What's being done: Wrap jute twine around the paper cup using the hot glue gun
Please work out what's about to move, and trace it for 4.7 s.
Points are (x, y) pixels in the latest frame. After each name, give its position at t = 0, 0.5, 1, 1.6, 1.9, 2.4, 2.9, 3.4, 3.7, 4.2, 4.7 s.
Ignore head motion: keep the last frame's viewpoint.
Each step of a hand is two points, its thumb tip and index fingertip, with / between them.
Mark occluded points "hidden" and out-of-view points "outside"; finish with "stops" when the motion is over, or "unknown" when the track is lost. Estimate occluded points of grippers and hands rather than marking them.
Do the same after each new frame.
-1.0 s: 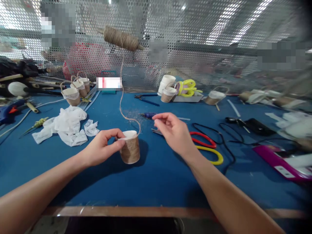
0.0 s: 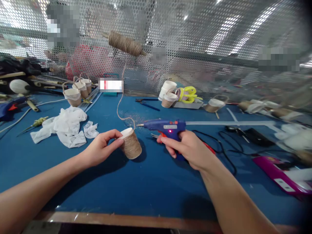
blue hot glue gun: (167, 129) (165, 137) (163, 143) (167, 143) (167, 140) (166, 139) (165, 142) (165, 139) stops
left hand: (124, 139)/(123, 144) (124, 140)/(123, 144) (124, 140)/(123, 145) (123, 140)/(124, 145) (124, 141)/(128, 141) (123, 141)/(129, 139) (123, 141)/(128, 133) (123, 141)/(129, 131) stops
right hand: (158, 137)/(163, 145) (157, 147)/(163, 153) (155, 150)/(154, 150) (157, 151)/(158, 152) (158, 147)/(165, 157) (158, 148)/(171, 164) (158, 147)/(162, 155) (158, 146)/(164, 158) (156, 148)/(164, 160) (157, 148)/(163, 159) (158, 146)/(162, 154)

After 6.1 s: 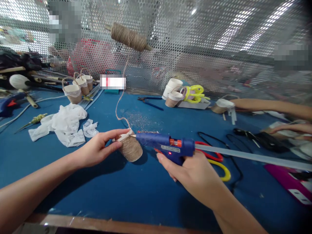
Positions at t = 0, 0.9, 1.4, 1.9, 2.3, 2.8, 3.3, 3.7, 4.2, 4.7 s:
twine-wrapped paper cup: (130, 146) (130, 146) (128, 147) (129, 149) (132, 154) (137, 168) (138, 174) (137, 173) (136, 166) (137, 161)
blue hot glue gun: (168, 145) (167, 134) (160, 117) (162, 126) stops
jute twine strand: (120, 98) (120, 98) (120, 98) (119, 98) (115, 99) (130, 103) (131, 106) (132, 106) (130, 107) (127, 105)
left hand: (123, 143)/(130, 131) (122, 143)/(128, 135) (120, 145)/(121, 147) (122, 149)/(124, 150) (124, 150)/(125, 152) (127, 159)/(126, 162) (127, 164)/(126, 167) (127, 161)/(128, 164) (131, 163)/(132, 154) (136, 151)/(134, 154)
right hand: (157, 153)/(169, 171) (157, 142)/(170, 158) (158, 119)/(163, 128) (126, 127)/(131, 129) (136, 132)/(136, 131) (145, 143)/(145, 140) (145, 148)/(142, 145) (144, 149)/(142, 151) (140, 150)/(140, 153) (139, 147)/(138, 150)

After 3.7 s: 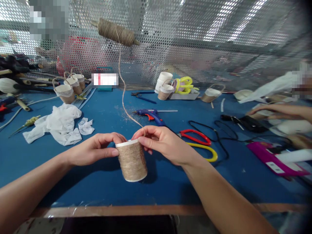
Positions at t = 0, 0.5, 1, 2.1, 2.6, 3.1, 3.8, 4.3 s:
twine-wrapped paper cup: (132, 161) (131, 155) (132, 151) (128, 139) (125, 131) stops
blue hot glue gun: (153, 116) (153, 116) (153, 116) (158, 108) (158, 130) (154, 136) (157, 134) (152, 136)
jute twine strand: (123, 100) (121, 101) (118, 99) (109, 94) stops
left hand: (122, 150)/(123, 153) (126, 153)/(127, 146) (130, 142)/(129, 145) (121, 134)/(119, 138) (118, 129)/(118, 132) stops
right hand: (137, 139)/(135, 141) (134, 140)/(134, 143) (132, 138)/(132, 140) (151, 117)/(152, 116) (147, 135)/(157, 147) (145, 140)/(144, 142) (147, 140)/(145, 141) (149, 137)/(144, 143)

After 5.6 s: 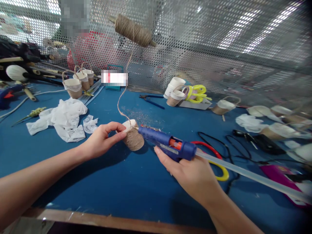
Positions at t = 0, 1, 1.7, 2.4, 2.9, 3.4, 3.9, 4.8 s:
blue hot glue gun: (169, 144) (165, 146) (167, 144) (169, 143) (179, 119) (170, 112) (178, 118) (177, 116)
left hand: (126, 133)/(126, 136) (126, 133)/(126, 136) (125, 133)/(125, 136) (125, 133)/(124, 136) (126, 127)/(124, 135) (123, 126)/(120, 135) (117, 81)/(121, 69) (114, 102)/(110, 110)
right hand: (161, 145)/(155, 150) (161, 146)/(153, 154) (160, 149)/(152, 153) (161, 147)/(156, 151) (166, 124)/(164, 128) (160, 113)/(157, 121) (169, 118)/(163, 127) (168, 119)/(161, 124)

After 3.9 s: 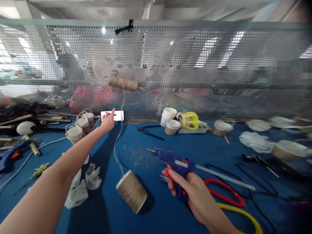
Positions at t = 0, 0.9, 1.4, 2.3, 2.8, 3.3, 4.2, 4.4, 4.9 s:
twine-wrapped paper cup: (132, 191) (132, 191) (130, 194) (131, 196) (131, 196) (132, 197) stops
blue hot glue gun: (176, 165) (174, 166) (166, 190) (165, 203) (165, 210) (166, 209) (165, 217) (163, 220) (169, 205)
left hand: (114, 121)/(116, 109) (112, 148)/(109, 155) (124, 196)/(124, 197) (126, 198)/(128, 201) (126, 199)/(129, 202) (125, 200)/(127, 202) (126, 199)/(126, 204) (125, 199)/(125, 205) (124, 200)/(124, 204)
right hand: (167, 166)/(164, 174) (166, 172)/(161, 173) (153, 196)/(159, 207) unknown

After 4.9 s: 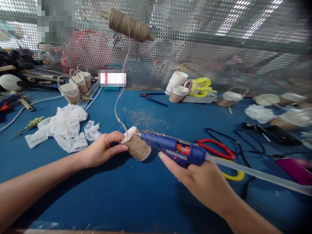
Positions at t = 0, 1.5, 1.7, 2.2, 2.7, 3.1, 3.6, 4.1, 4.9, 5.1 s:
twine-wrapped paper cup: (136, 144) (137, 145) (137, 145) (135, 143) (133, 146) (137, 158) (139, 168) (142, 172) (140, 172) (138, 159)
blue hot glue gun: (175, 148) (174, 147) (173, 142) (172, 113) (162, 118) (164, 124) stops
jute twine strand: (120, 94) (120, 94) (120, 94) (120, 94) (120, 94) (126, 93) (142, 89) (143, 93) (143, 90) (140, 89)
left hand: (127, 147)/(126, 151) (127, 146)/(127, 150) (127, 147)/(126, 150) (127, 144)/(125, 146) (130, 144)/(126, 148) (136, 154)/(133, 155) (135, 160)/(134, 163) (135, 165)/(134, 170) (134, 163)/(135, 149) (134, 157)/(134, 130)
right hand: (167, 155)/(157, 157) (168, 157)/(158, 156) (163, 150)/(166, 160) (169, 117)/(168, 124) (160, 117)/(161, 120) (140, 133)/(143, 136) (149, 142)/(151, 145) (150, 145)/(152, 149) (152, 149)/(158, 150) (152, 144)/(159, 147)

